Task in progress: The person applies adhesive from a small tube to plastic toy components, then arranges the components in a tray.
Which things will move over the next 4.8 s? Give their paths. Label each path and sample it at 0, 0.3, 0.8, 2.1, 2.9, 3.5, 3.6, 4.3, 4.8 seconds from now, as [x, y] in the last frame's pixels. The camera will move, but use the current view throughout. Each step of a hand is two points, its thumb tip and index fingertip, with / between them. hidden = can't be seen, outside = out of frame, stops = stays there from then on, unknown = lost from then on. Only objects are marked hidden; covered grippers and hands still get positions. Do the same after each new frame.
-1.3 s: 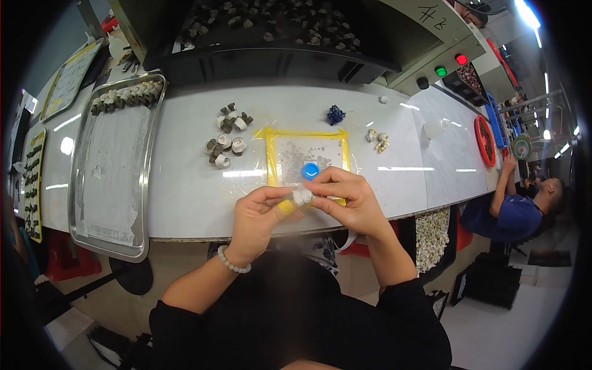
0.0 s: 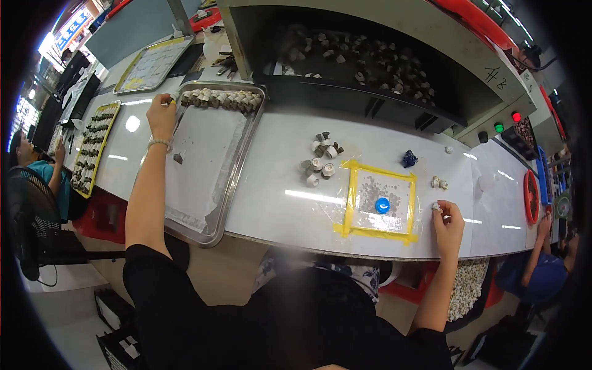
assembled white and olive toy figure: [174, 97] [180, 96] [190, 95] [190, 95] [190, 95] [190, 95] [190, 95] hidden hidden
white and olive toy body: [311, 179] [311, 179] [316, 166] [356, 216] [363, 214] [363, 216] [365, 219] [260, 166] [243, 120]
white toy head: [436, 206] [426, 211] [422, 206] [408, 205] [385, 202] [377, 216] [375, 219] [271, 158] [249, 114]
white toy head: [443, 184] [443, 184] [443, 184] [443, 184] [443, 184] [443, 184] [443, 184] [445, 184] [409, 208]
left hand: [171, 102]/[168, 95] [181, 98]/[177, 91] [305, 190]/[318, 179] [350, 212]/[354, 203] [355, 219]/[357, 206] [356, 221]/[359, 210] [357, 222]/[360, 211] [253, 174]/[249, 160] [241, 127]/[239, 116]
right hand: [437, 211]/[440, 204] [428, 217]/[432, 209] [423, 214]/[427, 202] [408, 212]/[409, 199] [389, 209]/[386, 197] [380, 223]/[378, 206] [379, 226]/[376, 208] [447, 191]/[448, 177] [414, 215]/[414, 202]

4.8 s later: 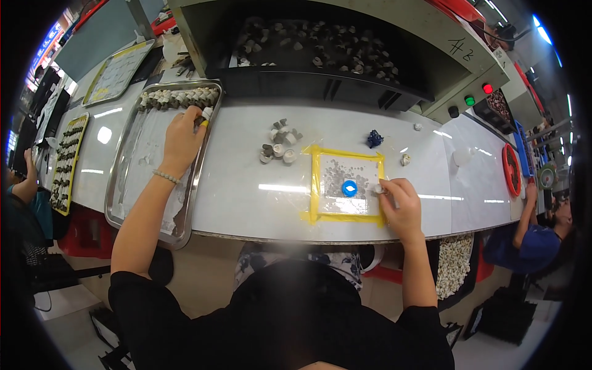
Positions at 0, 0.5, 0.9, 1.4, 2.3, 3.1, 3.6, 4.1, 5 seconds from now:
white and olive toy body: [265, 154] [266, 152] [270, 175] [325, 203] [336, 210] [187, 120] [196, 121] stops
white toy head: [379, 189] [370, 195] [357, 187] [358, 188] [346, 207] [192, 114] [203, 114] stops
white and olive toy body: [290, 156] [290, 156] [290, 156] [290, 156] [290, 156] [290, 156] [290, 156] [293, 167] [326, 206]
white toy head: [405, 160] [405, 160] [405, 160] [405, 160] [405, 160] [397, 176] [378, 188] [352, 186] [347, 200]
left hand: [201, 125]/[199, 114] [269, 162]/[262, 145] [269, 182]/[265, 172] [320, 210]/[323, 194] [326, 216]/[329, 206] [185, 125]/[182, 116] [248, 149]/[249, 130] [290, 173]/[291, 161] [323, 212]/[326, 201]
right hand: [386, 195]/[384, 182] [374, 205]/[375, 192] [359, 195]/[359, 183] [360, 196]/[359, 185] [351, 216]/[348, 201] [400, 183]/[399, 173] [382, 194]/[381, 183] [359, 192]/[353, 181] [351, 206]/[345, 192]

